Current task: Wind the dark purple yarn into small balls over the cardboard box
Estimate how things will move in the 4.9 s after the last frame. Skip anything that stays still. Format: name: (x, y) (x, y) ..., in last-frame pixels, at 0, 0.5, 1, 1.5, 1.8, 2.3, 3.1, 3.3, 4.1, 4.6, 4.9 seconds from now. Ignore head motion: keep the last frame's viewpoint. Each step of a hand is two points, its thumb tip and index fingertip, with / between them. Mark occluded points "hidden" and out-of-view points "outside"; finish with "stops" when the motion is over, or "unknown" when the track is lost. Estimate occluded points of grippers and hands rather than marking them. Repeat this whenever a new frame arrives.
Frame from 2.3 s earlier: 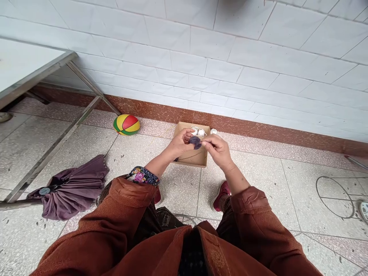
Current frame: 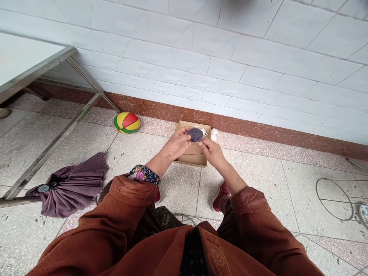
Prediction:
dark purple yarn ball: (195, 135) (194, 138) (198, 138) (196, 143) (199, 143) (193, 136) (193, 134) (193, 136) (196, 138) (201, 145) (195, 138)
left hand: (193, 137)/(193, 130) (194, 141)/(192, 134) (196, 141)/(196, 134) (198, 147)/(196, 141) (196, 144)/(198, 137) (192, 138)/(190, 132) (191, 135)/(189, 131) (193, 138)/(191, 132) (196, 142)/(195, 134) (198, 147)/(203, 138) (195, 142)/(195, 135)
right hand: (198, 143)/(199, 148) (202, 148)/(199, 151) (203, 140)/(203, 146) (200, 145)/(199, 149) (204, 139)/(203, 143) (194, 152)/(193, 156) (192, 153)/(194, 157) (194, 152)/(194, 156) (195, 152)/(194, 156) (203, 141)/(202, 145) (197, 149)/(196, 152)

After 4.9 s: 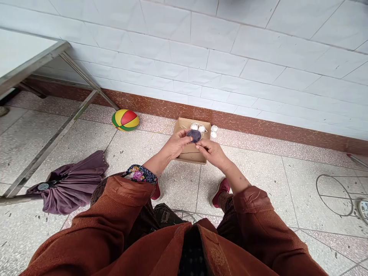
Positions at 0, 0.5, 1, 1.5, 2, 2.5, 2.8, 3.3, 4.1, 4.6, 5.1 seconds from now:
dark purple yarn ball: (194, 136) (199, 145) (193, 138) (195, 138) (200, 149) (203, 147) (198, 140) (195, 144) (202, 151) (199, 146) (191, 138)
left hand: (194, 139)/(194, 132) (196, 149)/(203, 136) (195, 144)/(194, 134) (196, 139)/(200, 131) (202, 150)/(201, 137) (198, 144)/(206, 135) (196, 142)/(199, 137) (197, 146)/(200, 138) (203, 154)/(205, 144) (198, 150)/(201, 142) (192, 141)/(194, 134)
right hand: (196, 146)/(195, 150) (201, 137)/(203, 143) (197, 145)/(197, 148) (198, 142)/(201, 148) (199, 141)/(201, 143) (199, 141)/(201, 143) (200, 143)/(201, 143) (201, 143)/(203, 146) (197, 141)/(202, 146) (199, 142)/(201, 146) (197, 147)/(198, 152)

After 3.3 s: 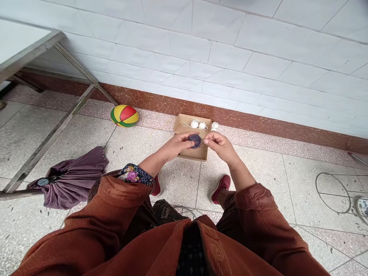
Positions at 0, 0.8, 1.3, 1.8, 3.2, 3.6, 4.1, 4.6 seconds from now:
dark purple yarn ball: (195, 141) (202, 149) (199, 144) (192, 135) (196, 143) (197, 136) (204, 153) (196, 143)
left hand: (197, 144)/(200, 135) (203, 152)/(205, 141) (198, 147)/(202, 139) (192, 138)/(194, 132) (199, 152)/(199, 131) (198, 141)/(197, 126) (203, 161)/(210, 134) (199, 154)/(199, 129)
right hand: (202, 140)/(203, 144) (197, 139)/(202, 143) (199, 140)/(201, 143) (197, 145)/(198, 149) (202, 141)/(202, 144) (198, 146)/(197, 148) (206, 137)/(207, 143) (199, 146)/(198, 150)

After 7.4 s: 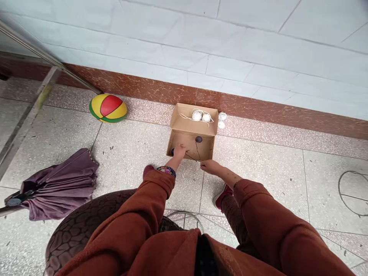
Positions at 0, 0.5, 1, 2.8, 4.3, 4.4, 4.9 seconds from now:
dark purple yarn ball: (199, 140) (199, 140) hidden hidden outside outside outside
left hand: (191, 147)/(188, 143) (202, 144)/(198, 139) unknown
right hand: (201, 167)/(201, 170) (201, 176)/(200, 178) (203, 177)/(202, 180) unknown

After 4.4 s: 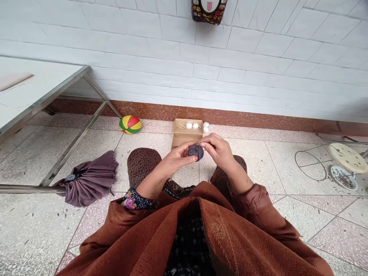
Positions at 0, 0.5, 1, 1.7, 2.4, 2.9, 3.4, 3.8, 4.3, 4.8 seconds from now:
dark purple yarn ball: (195, 152) (189, 146) (192, 150) (189, 147) (188, 139) (194, 136) (194, 124) (195, 115) (192, 116) (196, 117)
left hand: (198, 158)/(199, 141) (194, 151)/(191, 139) (197, 156)/(197, 141) (192, 153)/(191, 140) (191, 144)/(189, 133) (195, 141)/(192, 124) unknown
right hand: (199, 145)/(197, 148) (193, 157)/(192, 161) (197, 158)/(197, 161) (194, 157)/(194, 160) (193, 148)/(192, 152) (194, 124)/(195, 128) (191, 119)/(189, 123) (198, 108)/(197, 113) (193, 121)/(194, 125) (198, 117)/(199, 122)

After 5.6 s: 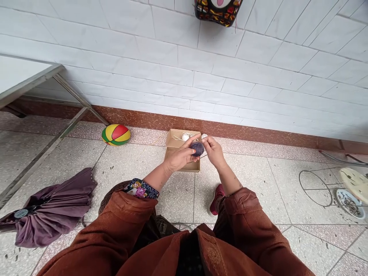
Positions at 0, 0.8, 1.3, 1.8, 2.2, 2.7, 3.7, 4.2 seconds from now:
dark purple yarn ball: (197, 149) (197, 149) (194, 142) (200, 153) (190, 140) (197, 146) (184, 138) (196, 147)
left hand: (196, 150)/(202, 136) (201, 155)/(198, 145) (197, 147)/(195, 138) (199, 158)/(203, 139) (195, 145)/(193, 137) (198, 151)/(198, 139) (188, 143)/(186, 134) (196, 154)/(199, 139)
right hand: (201, 139)/(201, 145) (202, 143)/(203, 147) (195, 149)/(197, 152) (203, 139)/(204, 144) (192, 153)/(195, 157) (197, 144)/(198, 148) (186, 151)/(188, 155) (198, 140)/(199, 145)

